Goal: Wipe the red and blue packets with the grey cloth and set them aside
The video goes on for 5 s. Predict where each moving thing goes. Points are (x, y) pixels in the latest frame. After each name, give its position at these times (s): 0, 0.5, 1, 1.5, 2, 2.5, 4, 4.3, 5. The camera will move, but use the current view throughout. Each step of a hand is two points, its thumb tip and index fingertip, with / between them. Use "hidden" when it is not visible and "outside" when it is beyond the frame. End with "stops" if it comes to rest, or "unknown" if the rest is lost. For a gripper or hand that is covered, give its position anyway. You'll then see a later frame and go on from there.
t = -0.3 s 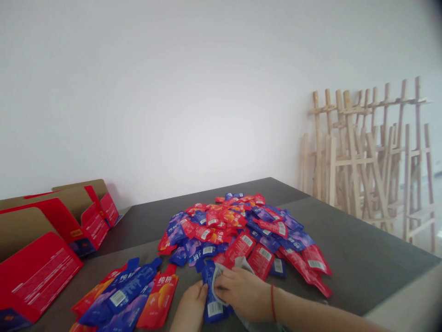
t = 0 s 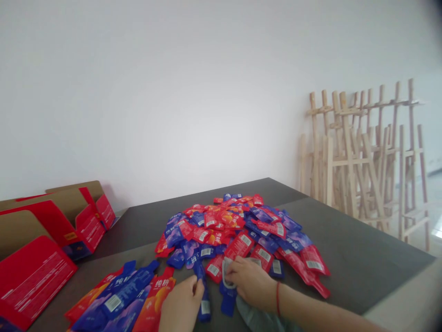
grey cloth: (251, 314) (242, 312) (229, 272) (249, 312) (249, 312) (226, 286) (238, 279) stops
blue packet: (202, 293) (220, 303) (219, 303) (221, 298) (221, 298) (217, 295) (148, 294) (147, 295) (142, 298)
blue packet: (178, 257) (178, 257) (178, 257) (178, 257) (178, 257) (178, 257) (178, 257) (178, 257) (184, 265)
left hand: (200, 281)/(202, 297) (221, 322)/(208, 284) (219, 325)/(207, 275) (221, 330)/(209, 274) (221, 331)/(210, 274) (223, 330)/(209, 275) (140, 294)/(146, 283) (170, 264)/(165, 263) (184, 275)/(176, 263)
right hand: (236, 291)/(229, 290) (230, 294)/(218, 289) (221, 318)/(214, 310) (232, 300)/(222, 290) (226, 288)/(220, 278) (230, 322)/(222, 318) (236, 307)/(230, 308) (237, 305)/(230, 308) (238, 304)/(231, 309)

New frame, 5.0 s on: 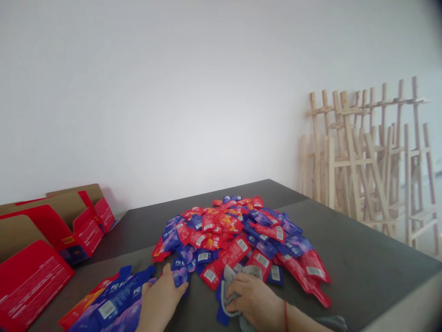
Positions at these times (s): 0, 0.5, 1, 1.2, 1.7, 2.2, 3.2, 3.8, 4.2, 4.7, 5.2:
grey cloth: (235, 284) (243, 307) (244, 313) (245, 317) (250, 315) (229, 291) (250, 311) (254, 311) (231, 287) (231, 294) (249, 308)
blue packet: (180, 271) (204, 281) (216, 293) (216, 297) (219, 293) (214, 289) (221, 294) (221, 293) (220, 296) (219, 290) (210, 287)
left hand: (180, 282)/(172, 268) (199, 285)/(192, 272) (218, 291)/(218, 291) (217, 290)/(219, 291) (216, 290)/(216, 289) (216, 286)/(216, 288) (218, 296)/(219, 291) (219, 294)/(220, 287) (219, 293)/(220, 288) (218, 291)/(220, 289) (201, 289)/(204, 293)
right hand: (235, 312)/(227, 317) (243, 294)/(224, 295) (226, 290)/(214, 281) (220, 294)/(209, 284) (226, 284)/(216, 276) (233, 326)/(223, 327) (226, 282)/(217, 270) (234, 288)/(222, 276) (237, 318)/(219, 308) outside/(225, 329) (240, 295)/(227, 286)

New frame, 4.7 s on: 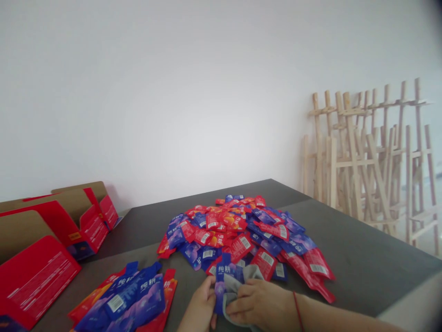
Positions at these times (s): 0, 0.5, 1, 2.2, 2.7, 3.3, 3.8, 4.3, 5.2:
grey cloth: (236, 290) (254, 304) (262, 307) (243, 282) (246, 284) (254, 300) (248, 296) (246, 294) (254, 301)
blue packet: (224, 286) (216, 283) hidden (230, 302) (231, 302) (228, 294) (145, 269) (141, 271) (127, 296)
red packet: hidden hidden (218, 267) (218, 267) (218, 267) (218, 267) (218, 267) (218, 267) (216, 289)
left hand: (223, 287)/(225, 285) (207, 284)/(209, 288) unknown
right hand: (244, 327)/(231, 324) (245, 291)/(231, 282) (253, 282)/(234, 270) (244, 317)/(231, 311) (248, 307)/(232, 300) (243, 291)/(232, 284) (237, 289)/(226, 285) (236, 290)/(226, 286) (246, 284)/(227, 279)

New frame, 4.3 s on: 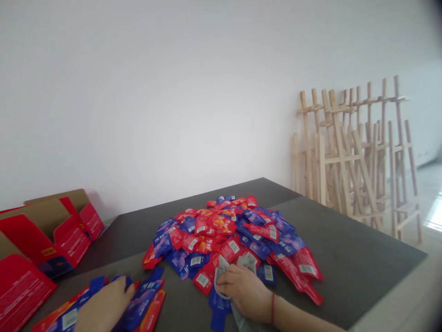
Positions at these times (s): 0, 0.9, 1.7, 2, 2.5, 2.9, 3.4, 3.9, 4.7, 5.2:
grey cloth: (236, 301) (243, 308) (219, 288) (231, 307) (239, 309) (218, 290) (235, 315) (216, 292) (233, 312) (245, 309)
blue packet: (122, 286) (105, 315) stops
red packet: (207, 276) (201, 300) (209, 293) (211, 294) (212, 292) (210, 293) (214, 300) (211, 295) (211, 295) (197, 294)
left hand: (137, 283)/(131, 295) (198, 304)/(198, 316) (221, 315)/(217, 299) (214, 317)/(216, 297) (218, 313)/(216, 298) (218, 312)/(216, 298) (217, 320)/(219, 299) (213, 317)/(215, 298) (217, 314)/(214, 300) (183, 308)/(186, 319)
right hand: (225, 297)/(215, 293) (235, 290)/(215, 286) (219, 318)/(206, 316) (221, 307)/(209, 302) (222, 292)/(211, 285) (223, 322)/(209, 320) (216, 305)/(203, 296) (223, 326)/(209, 324) (220, 310)/(206, 305) (230, 287)/(220, 286)

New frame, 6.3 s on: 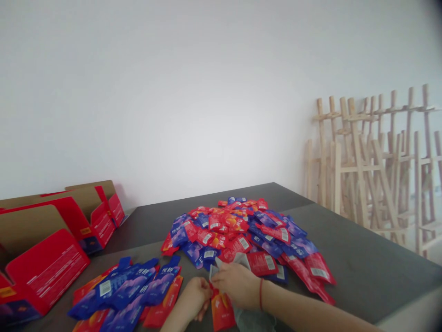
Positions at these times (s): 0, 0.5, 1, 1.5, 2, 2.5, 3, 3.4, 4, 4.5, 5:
grey cloth: (244, 312) (245, 310) (228, 295) (240, 306) (225, 299) (241, 277) (240, 277) (237, 275) (242, 285) (251, 306) (237, 291)
red packet: (222, 304) (222, 299) (218, 289) (221, 302) (220, 286) (182, 286) (140, 285) (144, 284) stops
blue packet: (180, 237) (180, 237) (180, 237) (180, 237) (180, 237) (180, 237) (180, 237) (179, 234) (203, 263) (225, 292) (219, 286)
right hand: (222, 294)/(216, 290) (231, 303)/(220, 296) (237, 317)/(228, 329) (225, 304)/(214, 297) (231, 330)/outside (237, 294)/(229, 296) (236, 293)/(227, 291) (235, 290)/(228, 293) (242, 283)/(227, 283) (230, 282)/(222, 276) (231, 301)/(220, 293)

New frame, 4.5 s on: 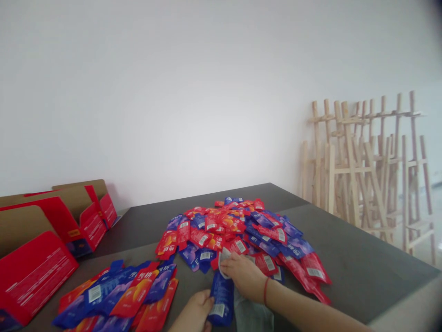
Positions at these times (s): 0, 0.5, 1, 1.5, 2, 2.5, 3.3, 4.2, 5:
grey cloth: (247, 308) (234, 293) (228, 284) (227, 279) (220, 288) (221, 295) (230, 287) (230, 282) (231, 282)
blue packet: (222, 295) (215, 289) (211, 292) (213, 296) (209, 299) (211, 295) (212, 295) (103, 291) (101, 290)
left hand: (220, 294)/(220, 305) (217, 297)/(219, 299) (216, 295)/(205, 312) (216, 298)/(207, 312) (214, 294)/(207, 312) (215, 293)/(206, 312) (216, 291)/(206, 312) (140, 287)/(141, 293) (160, 255)/(162, 261)
right hand: (226, 284)/(218, 278) (228, 303)/(216, 296) (227, 316)/(216, 310) (221, 305)/(210, 296) (223, 320)/(213, 314) outside (233, 328)/(228, 325) (226, 322)/(225, 316) (227, 317)/(225, 315)

